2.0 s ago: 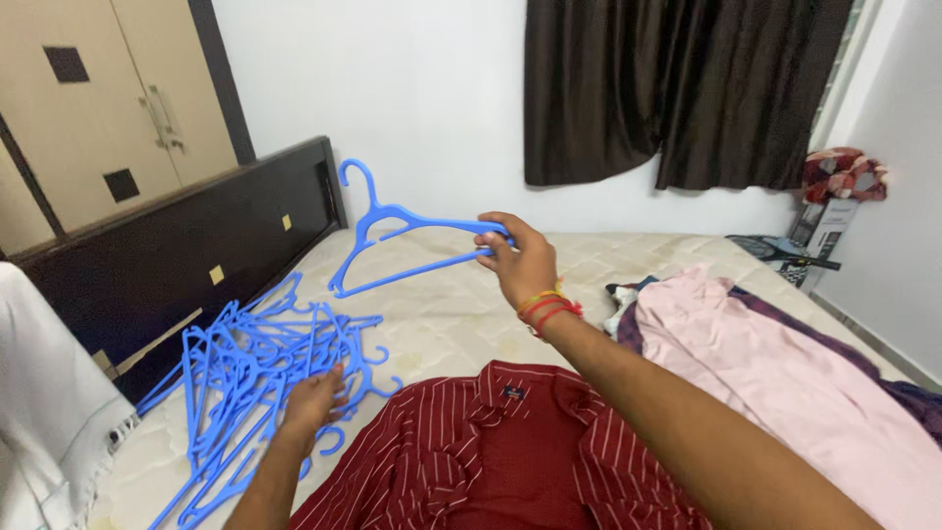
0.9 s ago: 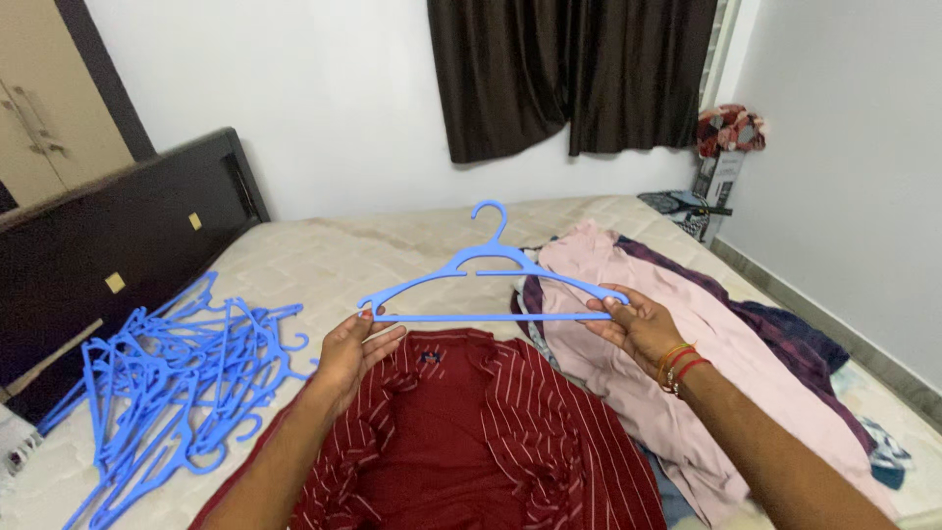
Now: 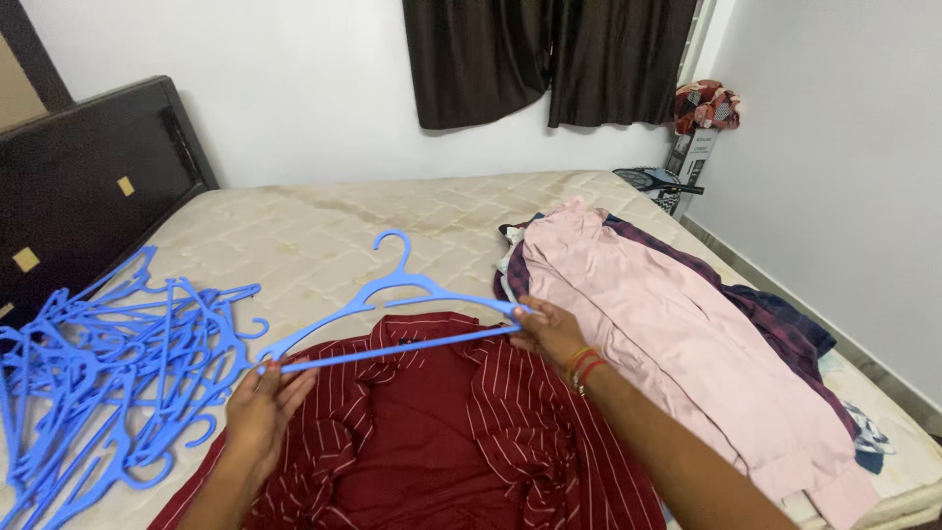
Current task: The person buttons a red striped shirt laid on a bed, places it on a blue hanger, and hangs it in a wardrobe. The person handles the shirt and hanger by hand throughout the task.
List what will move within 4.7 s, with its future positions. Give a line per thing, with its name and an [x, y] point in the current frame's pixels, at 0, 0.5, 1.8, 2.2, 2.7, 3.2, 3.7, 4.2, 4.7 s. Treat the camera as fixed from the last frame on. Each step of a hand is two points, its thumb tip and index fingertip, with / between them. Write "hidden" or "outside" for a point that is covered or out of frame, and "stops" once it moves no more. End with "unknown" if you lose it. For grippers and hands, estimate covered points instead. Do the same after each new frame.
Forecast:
blue plastic hanger: [397, 287] [336, 319] [420, 303] [425, 291] [439, 277] [449, 273] [429, 298] [411, 307] [411, 307]
red striped shirt: [419, 430] [419, 429] [426, 425] [419, 421] [427, 417] [428, 420] [419, 410] [432, 424] [435, 426]
left hand: [271, 362]/[285, 359] [229, 414]/[237, 412] [347, 375]/[358, 373] [358, 356]/[366, 353] [402, 371]/[394, 373] [368, 360]/[352, 348] [359, 358]/[359, 328] [405, 389]/[394, 397] [402, 389]/[398, 384]
right hand: [519, 312]/[519, 300] [470, 380]/[472, 352] [488, 360]/[480, 323] [435, 379]/[425, 365] [449, 348]/[440, 346] [453, 352]/[439, 349] [430, 366]/[427, 364] [476, 324]/[483, 317] [487, 317]/[494, 317]

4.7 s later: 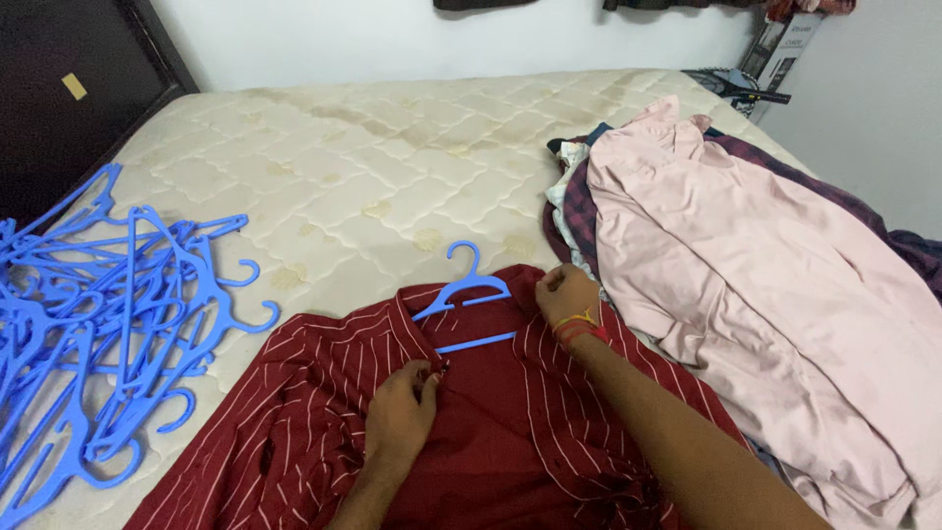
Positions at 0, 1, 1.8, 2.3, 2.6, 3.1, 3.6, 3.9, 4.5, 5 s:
left hand: [434, 374]/[428, 365] [450, 365]/[445, 357] [456, 367]/[456, 366] [471, 371]/[473, 370] [465, 371]/[466, 370] [466, 373]/[465, 375] [467, 373]/[468, 373] [465, 372]/[468, 373] [481, 371]/[469, 376] [463, 371]/[471, 374]
right hand: [542, 278]/[551, 278] [478, 325]/[485, 341] [479, 367]/[476, 365] [483, 377]/[478, 371] [483, 376]/[479, 368] [486, 375]/[486, 367] [482, 379]/[480, 367] stops

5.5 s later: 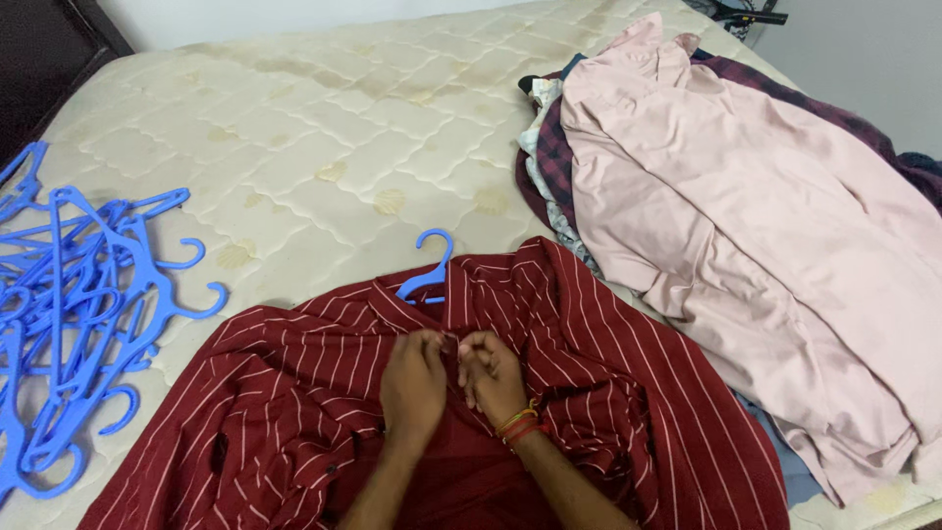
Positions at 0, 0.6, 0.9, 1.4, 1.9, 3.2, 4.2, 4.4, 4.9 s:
red striped shirt: [449, 397] [446, 392] [445, 404] [441, 423] [440, 420] [447, 416] [451, 415] [451, 416] [447, 422]
left hand: [435, 339]/[436, 339] [430, 314]/[429, 303] [436, 391]/[414, 371] [410, 403]/[407, 391] [423, 420]/[415, 420] [441, 399]/[450, 396] [439, 391]/[449, 397] [445, 395]/[458, 400] [435, 336]/[447, 333]
right hand: [463, 347]/[458, 348] [450, 359]/[460, 336] [460, 358]/[461, 337] [467, 392]/[477, 380] [455, 406]/[465, 407] [473, 393]/[462, 387] [466, 395]/[460, 393] [470, 395]/[461, 391] [467, 383]/[476, 344]

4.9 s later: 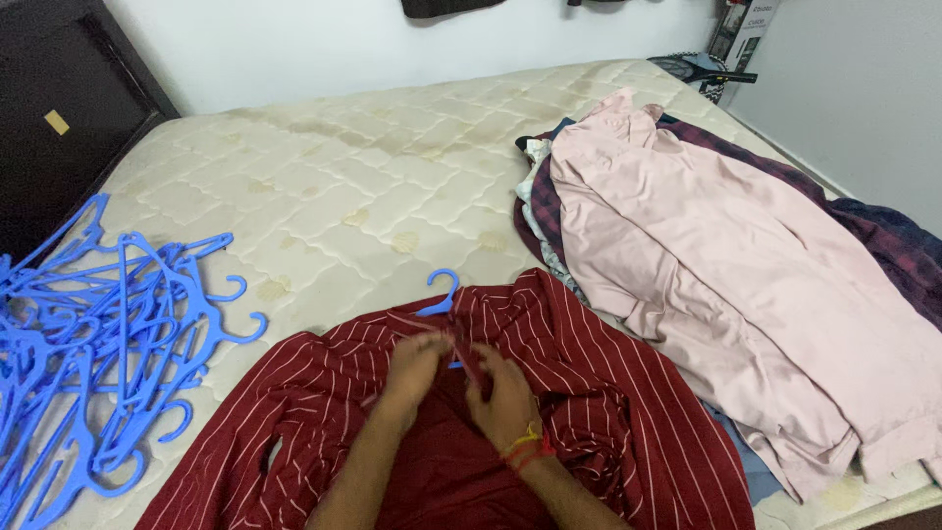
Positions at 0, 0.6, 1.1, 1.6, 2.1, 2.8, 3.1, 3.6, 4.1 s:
left hand: [445, 343]/[454, 342] [430, 400]/[419, 391] [444, 382]/[437, 385] [452, 433]/[455, 424] [458, 438]/[461, 430] [455, 427]/[458, 427] [456, 433]/[460, 428] [462, 437]/[462, 424] [451, 428]/[460, 428]
right hand: [471, 382]/[479, 348] [462, 404]/[477, 378] [481, 367]/[479, 366] [472, 419]/[469, 416] [477, 425]/[474, 416] [478, 425]/[468, 420] [480, 427]/[471, 418] [468, 435]/[468, 425] [464, 429]/[464, 419]

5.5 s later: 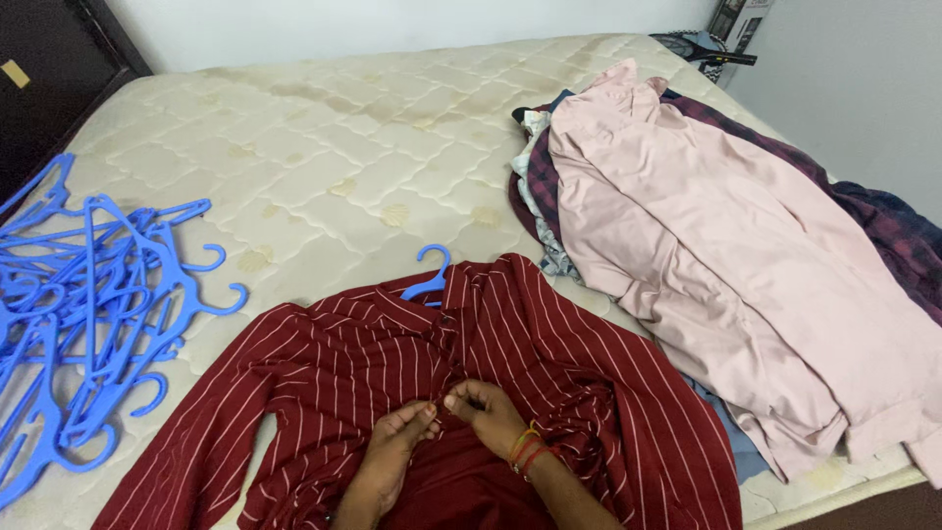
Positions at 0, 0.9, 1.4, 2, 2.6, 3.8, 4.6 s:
left hand: [430, 408]/[445, 410] [434, 333]/[436, 306] [408, 416]/[399, 397] [409, 439]/[410, 423] [435, 415]/[430, 407] [458, 418]/[462, 416] [454, 420]/[462, 420]
right hand: [446, 400]/[448, 408] [454, 318]/[456, 306] [484, 397]/[501, 363] [514, 386]/[492, 386] [468, 433]/[471, 424] [486, 406]/[473, 410] [463, 428]/[464, 419]

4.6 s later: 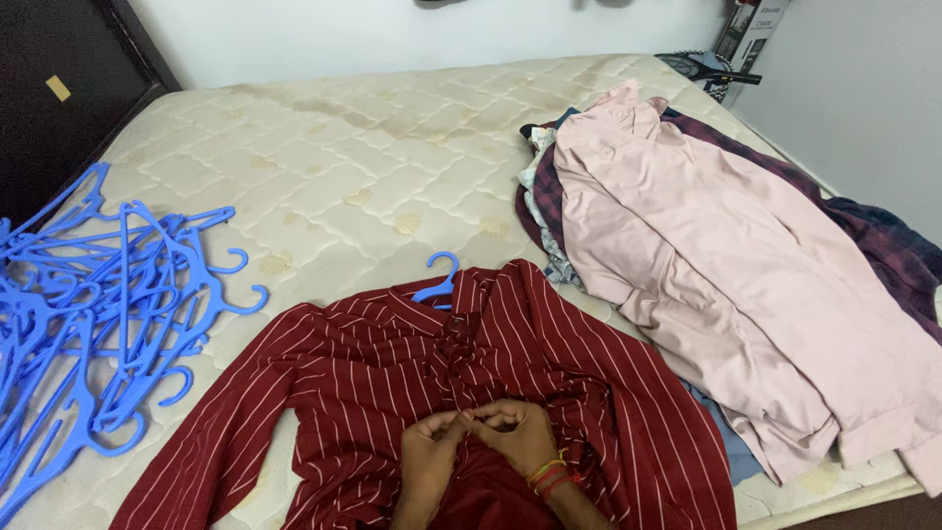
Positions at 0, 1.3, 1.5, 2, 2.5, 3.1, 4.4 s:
left hand: [464, 415]/[470, 416] [451, 331]/[461, 329] [445, 346]/[448, 349] [441, 392]/[432, 391] [461, 407]/[468, 412] [465, 417]/[471, 422] [460, 421]/[469, 421]
right hand: [472, 423]/[473, 414] [494, 387]/[511, 373] [491, 387]/[501, 379] [493, 392]/[494, 396] [483, 413]/[482, 405] [483, 418]/[481, 408] [474, 426]/[474, 421]

